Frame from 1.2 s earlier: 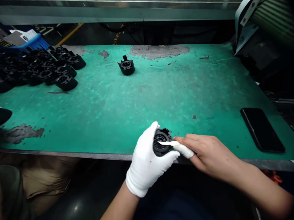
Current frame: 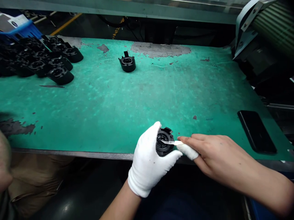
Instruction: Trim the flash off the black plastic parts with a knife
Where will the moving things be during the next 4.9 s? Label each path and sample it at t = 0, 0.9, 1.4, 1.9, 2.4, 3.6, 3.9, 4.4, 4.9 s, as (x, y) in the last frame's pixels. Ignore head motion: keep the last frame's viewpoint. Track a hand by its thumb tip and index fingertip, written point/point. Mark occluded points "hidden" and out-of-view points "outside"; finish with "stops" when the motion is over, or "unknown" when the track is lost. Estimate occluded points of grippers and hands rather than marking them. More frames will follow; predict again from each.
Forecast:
small trimming knife: hidden (175, 149) (177, 144) (179, 141) (184, 128) (180, 140) (183, 143) (176, 149) (180, 135)

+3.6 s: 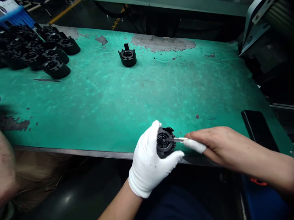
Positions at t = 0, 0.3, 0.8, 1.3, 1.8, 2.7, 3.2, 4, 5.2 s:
black round plastic part: (165, 142) (165, 141) (166, 143) (168, 147) (174, 143) (174, 143) (169, 147) (174, 143) (176, 144)
small trimming knife: (182, 140) (185, 143) (177, 149) (183, 136) (189, 141) (187, 150) (182, 135) (189, 142) (189, 147)
left hand: (178, 154)/(156, 125) (179, 153)/(157, 125) (179, 153)/(158, 125) (178, 165)/(156, 142) (185, 155)/(162, 124) (187, 155)/(165, 126) (179, 168)/(165, 148) (185, 154)/(165, 127) (191, 158)/(166, 126)
right hand: (195, 146)/(187, 147) (200, 154)/(184, 147) (193, 164)/(176, 158) (185, 146)/(176, 139) (204, 150)/(187, 142) (202, 167)/(184, 152) (186, 148)/(176, 136) (204, 150)/(188, 141) (202, 155)/(188, 146)

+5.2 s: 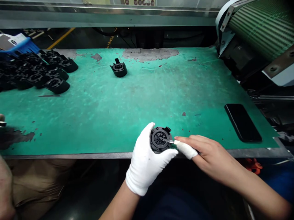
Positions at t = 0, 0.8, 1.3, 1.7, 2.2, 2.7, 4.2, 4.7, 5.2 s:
small trimming knife: (175, 142) (172, 132) (173, 138) (178, 142) (180, 142) (182, 142) (179, 138) (183, 140) (174, 151)
left hand: (174, 151)/(152, 125) (173, 146)/(156, 125) (176, 147)/(160, 126) (178, 147)/(160, 127) (177, 145)/(162, 129) (174, 155)/(163, 124) (171, 152)/(167, 124) (177, 155)/(164, 125) (177, 154)/(158, 129)
right hand: (185, 148)/(174, 141) (183, 138)/(174, 131) (185, 142)/(175, 135) (189, 147)/(179, 141) (192, 149)/(183, 141) (193, 144)/(180, 142) (190, 140)/(178, 136) (197, 147)/(183, 143) (196, 164)/(174, 153)

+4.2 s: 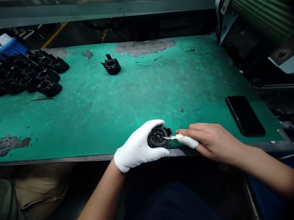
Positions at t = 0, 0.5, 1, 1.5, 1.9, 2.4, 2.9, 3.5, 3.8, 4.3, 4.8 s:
black round plastic part: (159, 137) (160, 139) (161, 142) (159, 143) (159, 144) (160, 143) (145, 130) (161, 138) (163, 138) (165, 138) (166, 139)
small trimming knife: (177, 136) (181, 138) (172, 150) (172, 151) (173, 148) (174, 150) (186, 138) (176, 135) (178, 135) (176, 135) (176, 132)
left hand: (168, 152)/(164, 123) (175, 155)/(161, 124) (174, 154)/(155, 128) (173, 153)/(155, 129) (176, 154)/(157, 130) (175, 155)/(157, 129) (155, 136)/(139, 114) (170, 147)/(159, 121) (171, 147)/(159, 122) (175, 145)/(159, 122) (174, 141)/(159, 124)
right hand: (189, 139)/(176, 134) (196, 145)/(182, 142) (195, 163)/(172, 152) (194, 163)/(172, 152) (190, 157)/(171, 147) (191, 157)/(171, 153) (203, 146)/(184, 139) (194, 138)/(179, 132) (192, 139)/(179, 133) (187, 141)/(177, 134) (185, 137)/(176, 130)

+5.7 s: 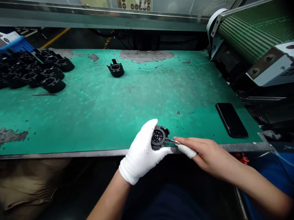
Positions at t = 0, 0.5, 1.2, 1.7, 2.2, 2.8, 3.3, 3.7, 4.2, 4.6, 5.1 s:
black round plastic part: (159, 137) (160, 137) (160, 136) (159, 139) (159, 139) (158, 139) (159, 140) (150, 131) stops
small trimming knife: (176, 143) (174, 144) (171, 142) (172, 155) (165, 157) (162, 167) (181, 150) (195, 138) (167, 135) (169, 122) (167, 132)
left hand: (170, 149)/(156, 121) (168, 147)/(159, 119) (171, 150)/(165, 120) (169, 147)/(153, 122) (169, 146)/(151, 124) (172, 148)/(148, 126) (172, 147)/(152, 128) (147, 138)/(145, 118) (163, 135)/(146, 116) (161, 135)/(146, 117) (160, 134)/(147, 117)
right hand: (190, 150)/(174, 139) (192, 150)/(171, 142) (183, 145)/(171, 147) (175, 160)/(173, 168) (163, 168)/(165, 175) (163, 165)/(158, 182) unknown

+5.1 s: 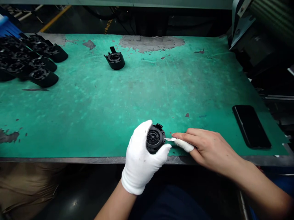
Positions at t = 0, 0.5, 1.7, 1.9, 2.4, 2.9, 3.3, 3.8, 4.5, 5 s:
black round plastic part: (155, 138) (153, 140) (165, 168) (164, 163) (165, 163) (164, 161) (164, 164) (181, 185) (155, 172) (159, 170)
small trimming knife: (173, 139) (186, 138) (181, 180) (185, 175) (172, 167) (170, 162) (185, 177) (200, 176) (181, 180) (171, 169)
left hand: (166, 144)/(151, 124) (163, 145)/(145, 122) (165, 169)/(162, 156) (167, 165)/(164, 155) (169, 167)/(164, 156) (169, 166)/(164, 156) (162, 163)/(163, 155) outside/(168, 169) (162, 173)/(151, 155) (162, 171)/(162, 162)
right hand: (186, 142)/(172, 136) (187, 145)/(177, 138) (172, 187)/(169, 165) (188, 175)/(173, 174) (177, 169)/(169, 177) (175, 163)/(173, 180) (175, 182)/(171, 166) (187, 179)/(177, 169) (184, 174)/(169, 175) (175, 172)/(165, 179)

